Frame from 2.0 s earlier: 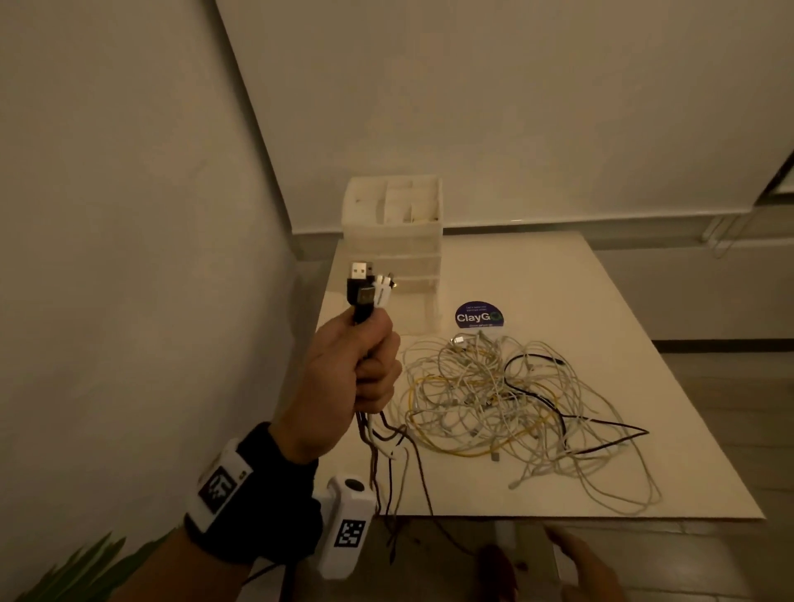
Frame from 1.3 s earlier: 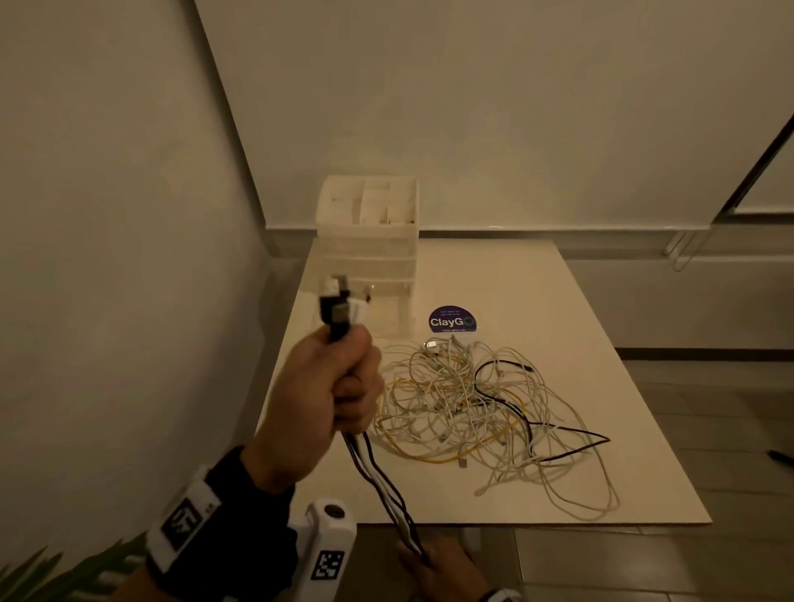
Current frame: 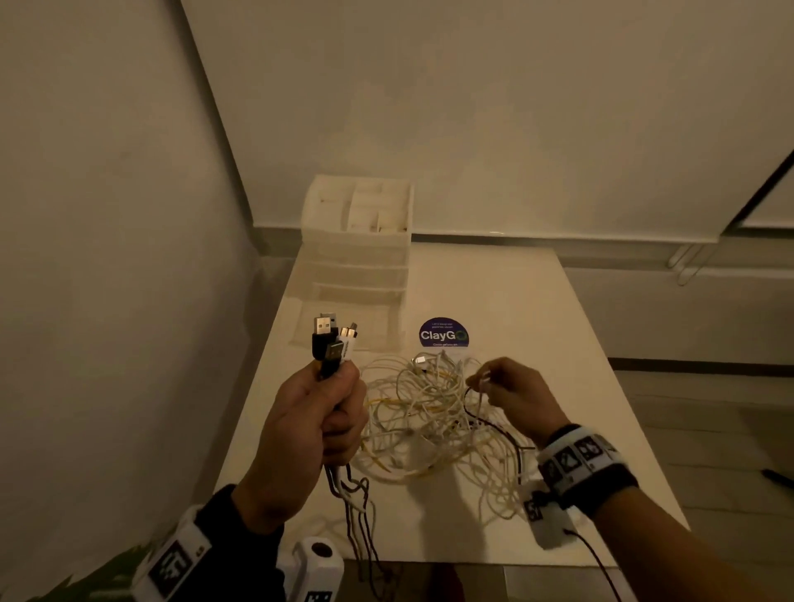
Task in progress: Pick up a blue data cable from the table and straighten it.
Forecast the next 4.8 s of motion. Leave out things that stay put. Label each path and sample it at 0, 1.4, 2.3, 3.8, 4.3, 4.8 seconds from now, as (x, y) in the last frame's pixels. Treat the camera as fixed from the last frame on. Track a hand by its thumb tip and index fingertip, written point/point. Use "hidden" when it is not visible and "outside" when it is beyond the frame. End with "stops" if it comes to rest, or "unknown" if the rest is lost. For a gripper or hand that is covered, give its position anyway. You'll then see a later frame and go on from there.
bundle of data cables: (333, 369) (324, 309) (422, 323) hidden hidden hidden
white data cable: (481, 387) (390, 343) (497, 308) hidden hidden hidden
left hand: (353, 372)/(333, 414) (334, 292)/(356, 321) (453, 324)/(450, 331) unknown
right hand: (484, 386)/(480, 381) (405, 431)/(388, 437) (493, 356)/(478, 385) unknown

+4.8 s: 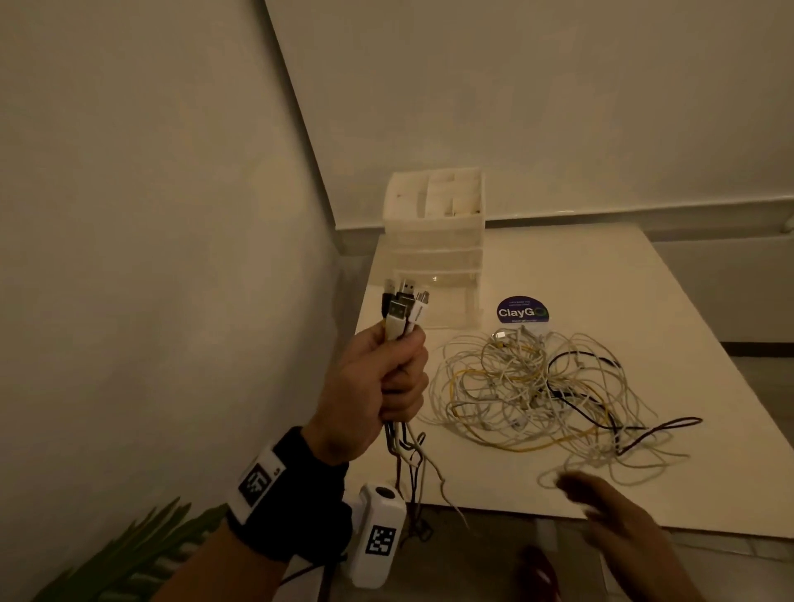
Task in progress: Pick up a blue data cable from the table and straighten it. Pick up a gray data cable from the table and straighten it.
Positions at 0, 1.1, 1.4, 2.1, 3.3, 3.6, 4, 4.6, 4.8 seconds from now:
bundle of data cables: hidden (282, 308) (285, 299) (439, 289) (455, 260) (453, 262) (423, 272) (427, 248) (432, 212)
dark blue data cable: (602, 417) (602, 417) (602, 417) (602, 417) (581, 434) (608, 355) (597, 318) (522, 333) (520, 316)

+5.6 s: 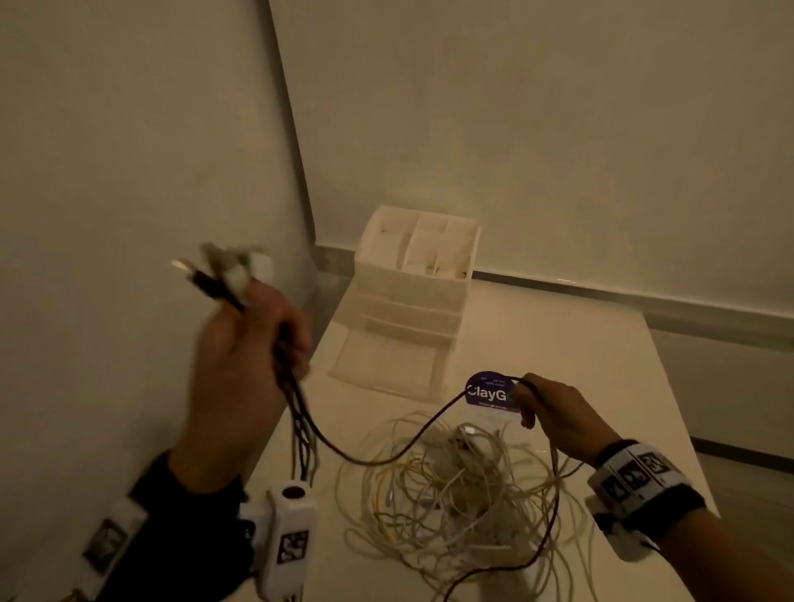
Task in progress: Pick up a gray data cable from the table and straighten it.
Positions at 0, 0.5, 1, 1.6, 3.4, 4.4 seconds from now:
bundle of data cables: (242, 298) (424, 396) (237, 331) (359, 375) hidden (208, 589)
dark blue data cable: (434, 420) (466, 458) (399, 392) (442, 412) hidden hidden
left hand: (266, 286)/(298, 330) (465, 399)/(462, 410) (273, 315)/(268, 359) (396, 387)/(390, 369) unknown
right hand: (515, 385)/(520, 409) (470, 407)/(468, 440) (471, 461)/(473, 485) (480, 439)/(484, 468) unknown

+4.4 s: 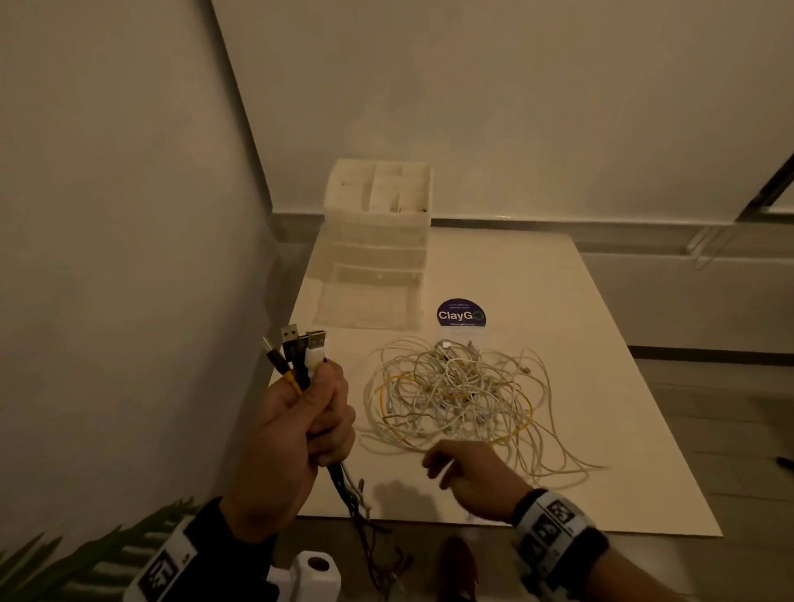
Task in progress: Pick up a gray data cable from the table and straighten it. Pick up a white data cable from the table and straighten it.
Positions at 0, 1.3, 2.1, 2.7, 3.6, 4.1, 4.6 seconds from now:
bundle of data cables: (304, 376) (342, 309) (330, 306) (308, 331) (309, 340) (386, 332) (207, 255)
gray data cable: (526, 371) (502, 356) (514, 258) (367, 297) (385, 395) (434, 323) (362, 319)
left hand: (337, 373)/(318, 412) (374, 300)/(347, 345) (353, 294)/(353, 336) (366, 319)/(356, 322) (370, 359)/(336, 395) (419, 331)/(427, 335) (256, 236)/(263, 272)
right hand: (459, 480)/(422, 464) (506, 356)/(509, 357) (540, 178)/(547, 171) (382, 322)/(377, 313) (446, 379)/(451, 402) (439, 326)/(434, 359) (443, 391)/(444, 417)

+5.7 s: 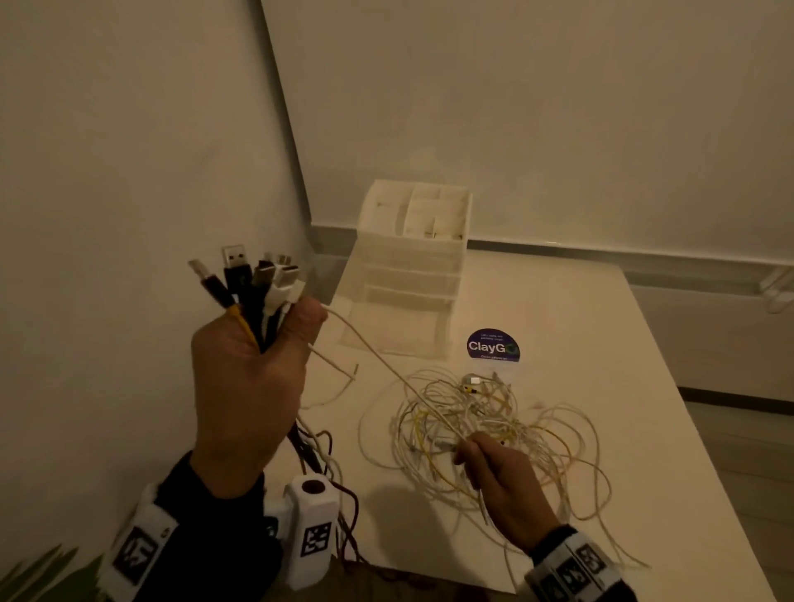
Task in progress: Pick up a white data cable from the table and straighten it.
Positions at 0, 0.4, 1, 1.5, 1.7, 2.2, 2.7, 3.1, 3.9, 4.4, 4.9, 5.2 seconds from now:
bundle of data cables: (263, 313) (230, 353) (174, 380) (205, 392) (207, 362) (285, 388) (306, 355) (335, 341) (293, 370) (356, 387) (220, 351) (227, 360)
gray data cable: (392, 370) (393, 395) outside hidden hidden hidden hidden hidden hidden hidden hidden hidden
white data cable: hidden hidden hidden hidden hidden hidden (506, 391) (526, 370) (620, 183) (403, 378) (367, 436) (365, 464)
left hand: (303, 302)/(312, 321) (280, 344)/(305, 339) (224, 376)/(246, 403) (212, 408)/(206, 459) (192, 391)/(192, 440) (319, 388)/(309, 426) (342, 349)/(333, 387) (368, 338)/(354, 375) (329, 361)/(325, 412) (404, 379)/(402, 402) (243, 326)/(268, 366) (271, 351)/(263, 400)
right hand: (465, 440)/(460, 468) (504, 557)/(497, 576) outside/(493, 557) (261, 549)/(301, 588) (355, 577)/outside (482, 530)/(452, 509) (510, 394)/(515, 398) (521, 369)/(522, 377) outside (391, 407)/(387, 418) (430, 469)/(418, 484) (478, 436)/(476, 455)

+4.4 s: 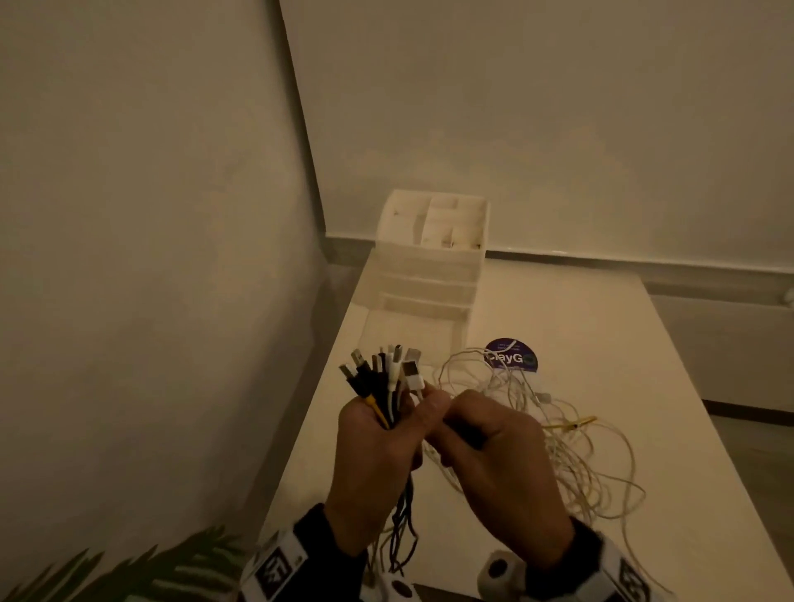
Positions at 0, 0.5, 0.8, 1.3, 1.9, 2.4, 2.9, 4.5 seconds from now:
bundle of data cables: (387, 400) (257, 363) (265, 373) (411, 392) (191, 317) (444, 389) (356, 328) hidden
white data cable: (434, 392) (396, 449) (393, 477) (464, 402) (370, 370) (479, 407) (434, 374) hidden
left hand: (436, 393)/(433, 416) (279, 339)/(303, 379) (308, 364)/(298, 412) (450, 390)/(450, 384) (224, 295)/(241, 323) (470, 402)/(469, 380) (391, 331)/(391, 316) unknown
right hand: (423, 421)/(418, 432) (455, 484)/(443, 498) (501, 450)/(500, 469) (466, 404)/(451, 420) (494, 441)/(494, 459) (467, 401)/(470, 416) (479, 410)/(468, 421) unknown

